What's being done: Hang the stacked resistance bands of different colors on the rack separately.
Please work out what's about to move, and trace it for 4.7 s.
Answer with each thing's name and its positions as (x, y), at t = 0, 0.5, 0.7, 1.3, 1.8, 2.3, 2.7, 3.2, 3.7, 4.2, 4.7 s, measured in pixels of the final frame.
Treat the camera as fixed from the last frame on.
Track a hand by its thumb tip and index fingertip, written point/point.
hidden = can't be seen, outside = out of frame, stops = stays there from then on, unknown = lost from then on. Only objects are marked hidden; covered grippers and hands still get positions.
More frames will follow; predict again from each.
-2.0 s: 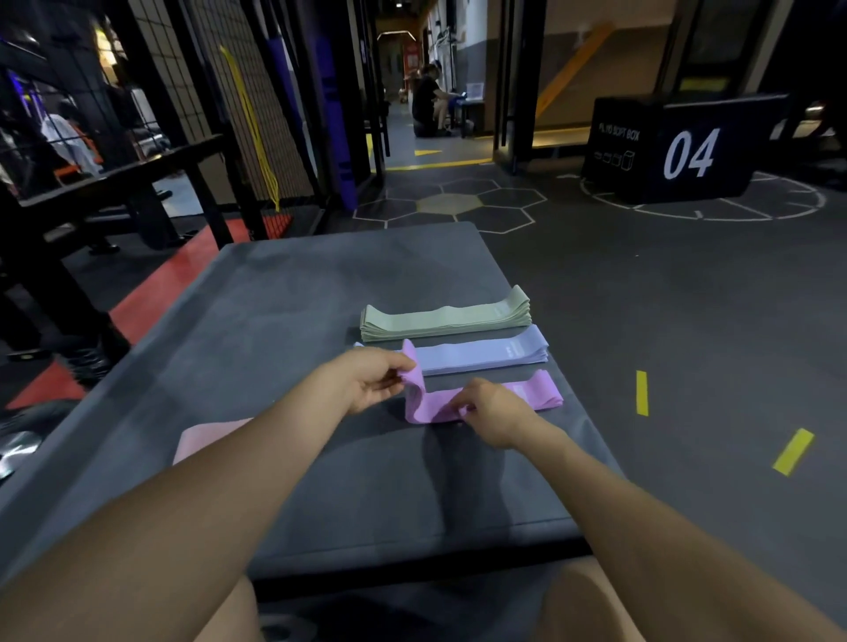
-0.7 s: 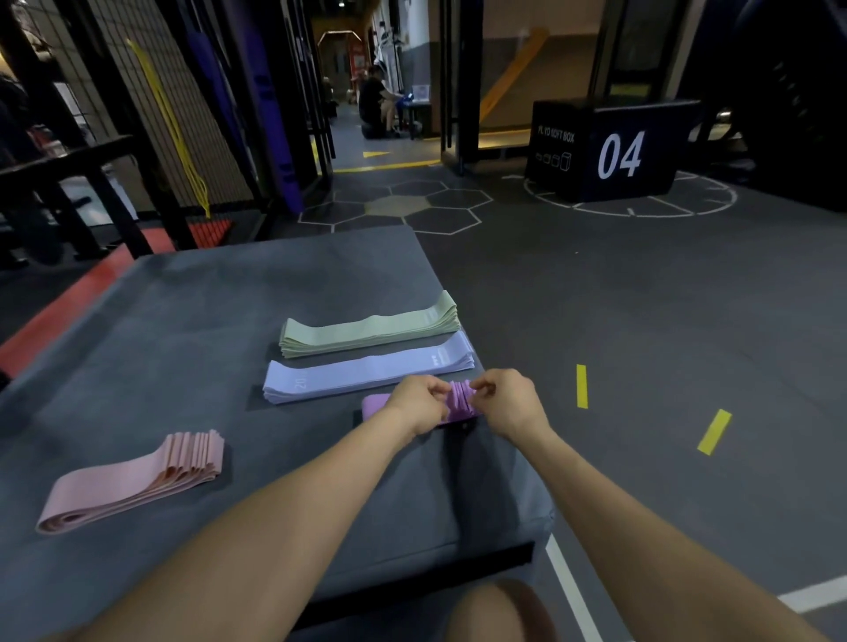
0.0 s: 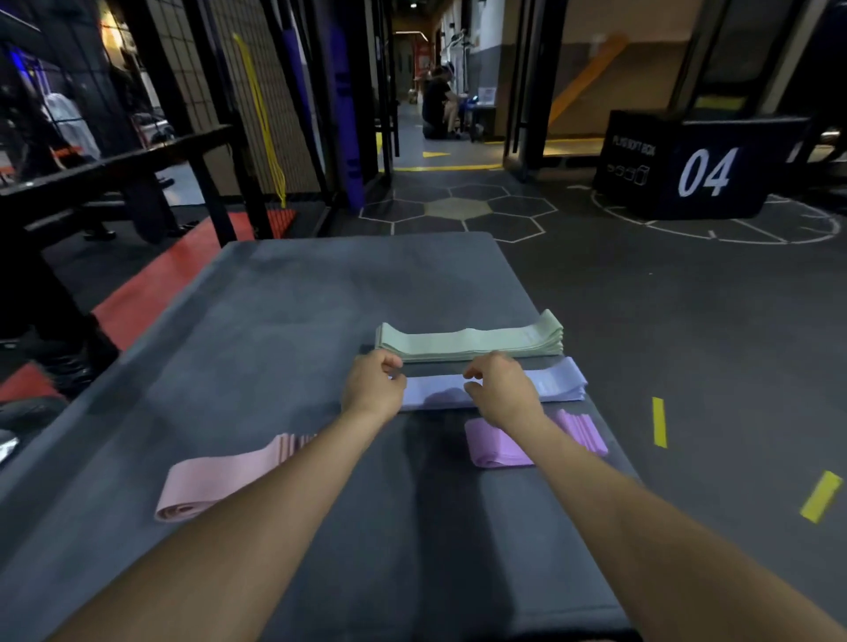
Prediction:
stack of light blue resistance bands: (470, 390) (470, 390) (474, 389) (473, 389) (475, 387) (502, 377) (535, 383) (535, 385) (540, 382) (539, 382) (532, 382)
left hand: (396, 379)/(400, 366) (373, 392)/(360, 396) (378, 390)/(364, 394) (387, 398)/(371, 393) (397, 368)/(390, 369) (515, 335)/(499, 332) (556, 361)/(539, 360) (537, 373)/(545, 370) (544, 384)/(560, 360) (534, 373)/(551, 361) (521, 363)/(535, 356)
right hand: (477, 379)/(468, 371) (484, 385)/(475, 384) (485, 383)/(474, 382) (482, 384)/(474, 384) (497, 386)/(480, 392) (569, 369)/(550, 364) (581, 373)/(569, 368) (583, 366)/(586, 385) (584, 379)/(585, 374) (585, 363)/(580, 357) (570, 353)/(564, 340)

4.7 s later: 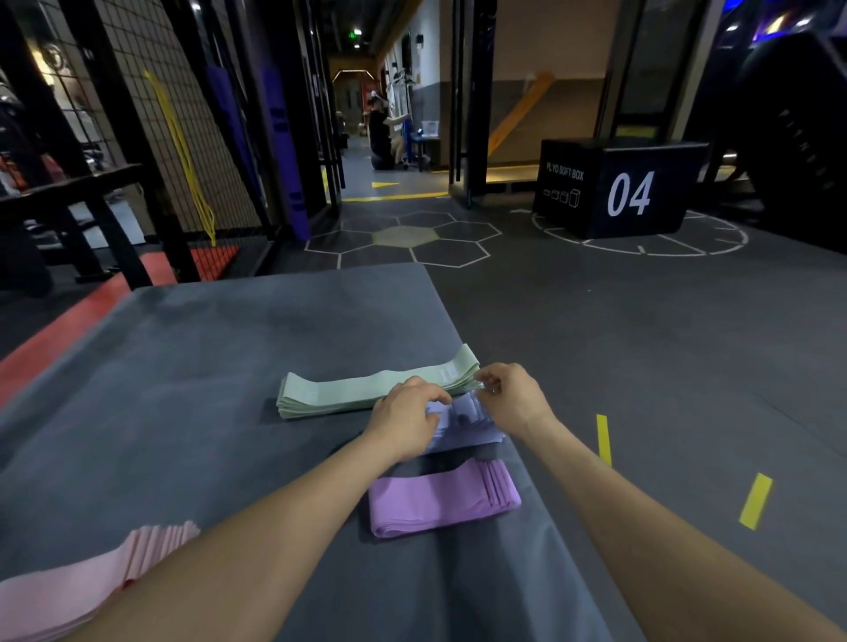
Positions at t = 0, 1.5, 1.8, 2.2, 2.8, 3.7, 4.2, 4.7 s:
stack of light blue resistance bands: (450, 426) (432, 431) stops
stack of pale green resistance bands: (379, 388) (383, 390) (382, 389) (389, 380) (413, 377) (417, 374) (410, 381) (407, 385)
left hand: (431, 408)/(448, 398) (297, 397)/(296, 393) (305, 386)/(303, 382) (360, 337)/(359, 329) (408, 346)/(417, 342) (390, 384)/(391, 362) (386, 387)/(386, 362) (377, 390)/(375, 365)
right hand: (482, 393)/(478, 379) (396, 381)/(384, 383) (391, 380)/(382, 381) (392, 363)/(389, 348) (411, 351)/(429, 354) (429, 355)/(432, 335) (391, 385)/(393, 353) (393, 370)/(389, 357)

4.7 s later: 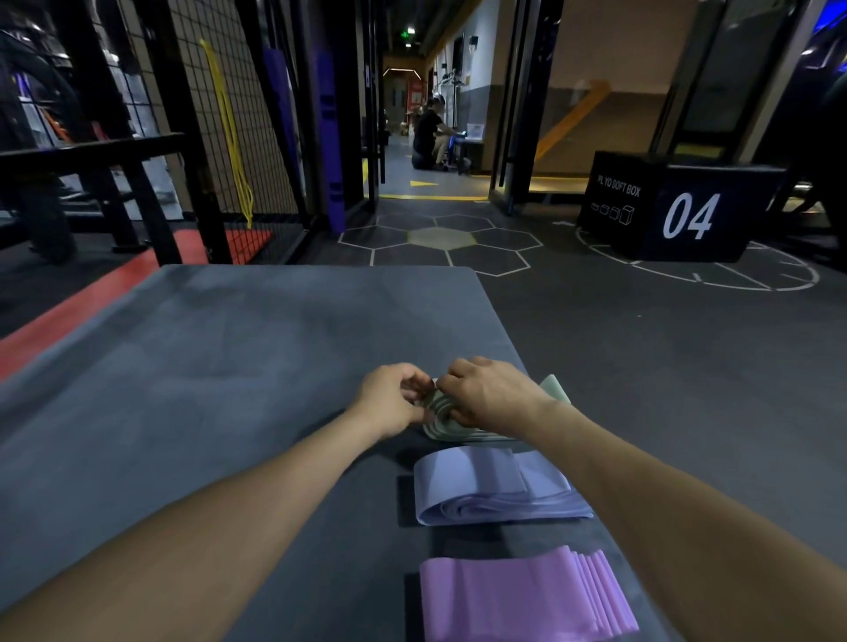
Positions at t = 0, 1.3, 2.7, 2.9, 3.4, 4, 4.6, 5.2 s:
stack of pale green resistance bands: (463, 418) outside hidden hidden outside hidden hidden hidden
left hand: (429, 422)/(429, 389) outside unknown

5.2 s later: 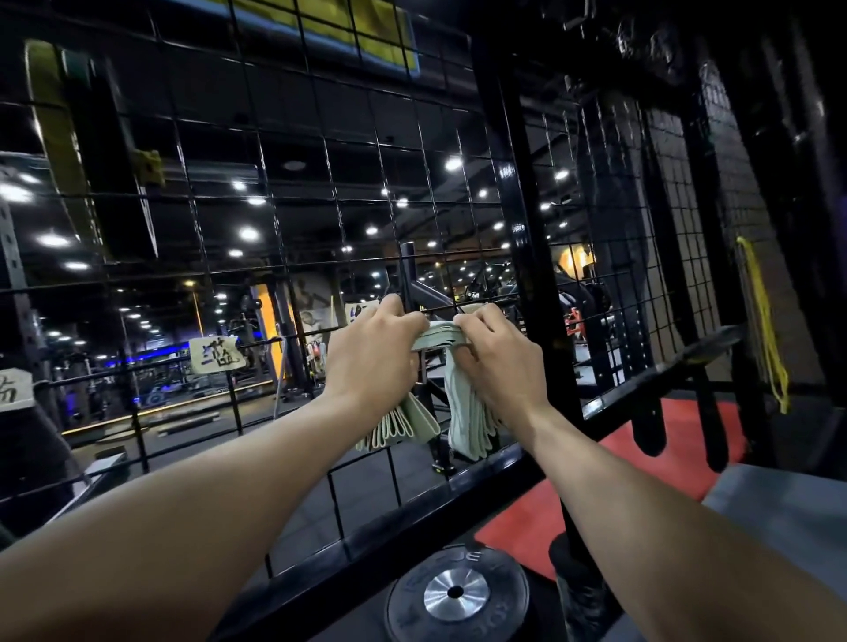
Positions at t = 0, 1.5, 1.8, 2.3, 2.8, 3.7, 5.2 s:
stack of pale green resistance bands: (443, 377) (443, 407) (445, 402) (438, 413) (432, 413) (416, 444) (436, 440)
left hand: (410, 342)/(423, 318) (423, 350)/(424, 325) (420, 338)/(427, 322) (404, 356)/(396, 334) (395, 343)/(411, 317) (383, 372)/(388, 345) (392, 391)/(394, 385)
right hand: (458, 344)/(457, 327) (431, 368)/(441, 380) (431, 357)/(442, 371) (414, 368)/(427, 378) (416, 366)/(423, 379) (402, 386)/(408, 356) (416, 383)/(405, 346)

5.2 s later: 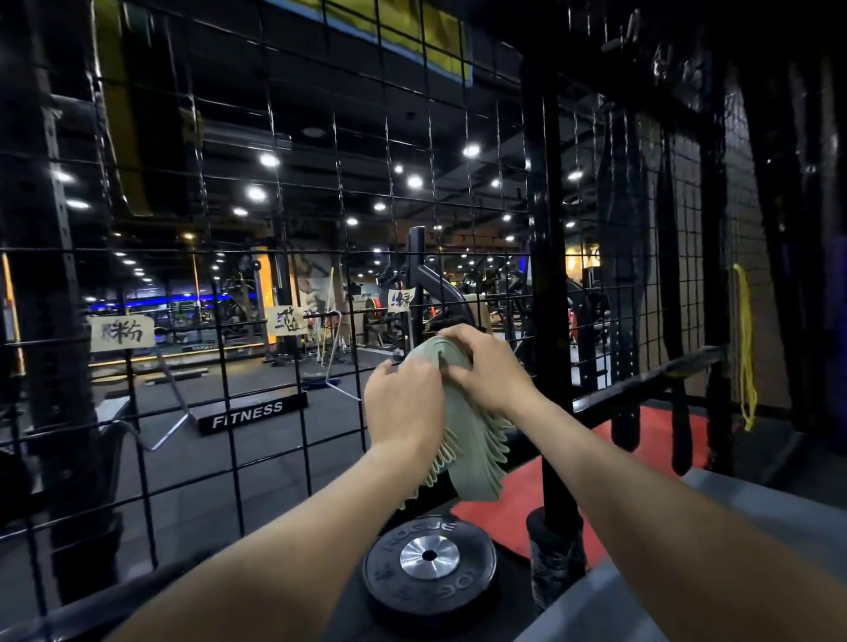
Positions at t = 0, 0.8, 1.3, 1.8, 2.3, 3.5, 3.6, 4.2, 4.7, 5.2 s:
left hand: (426, 369)/(426, 364) (411, 381)/(411, 336) (405, 391)/(405, 338) (418, 390)/(406, 362) (391, 408)/(397, 383) outside outside outside outside outside
right hand: (443, 365)/(436, 333) (443, 370)/(441, 354) (445, 381)/(435, 361) (453, 385)/(444, 338) (444, 390)/(450, 345) outside outside outside outside outside

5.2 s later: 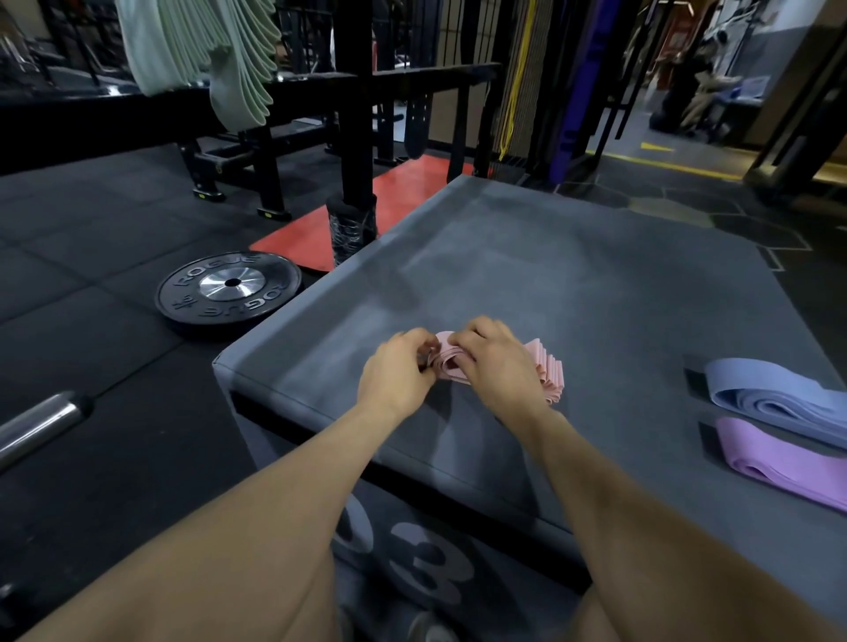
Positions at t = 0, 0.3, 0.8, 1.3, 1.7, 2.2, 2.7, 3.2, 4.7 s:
stack of pink resistance bands: (490, 365) (484, 359) (325, 294) outside hidden hidden hidden outside hidden
left hand: (431, 369)/(434, 348) (461, 360)/(449, 325) (360, 256)/(320, 224) outside unknown
right hand: (457, 349)/(451, 338) (468, 330)/(458, 316) (365, 224)/(374, 230) outside unknown

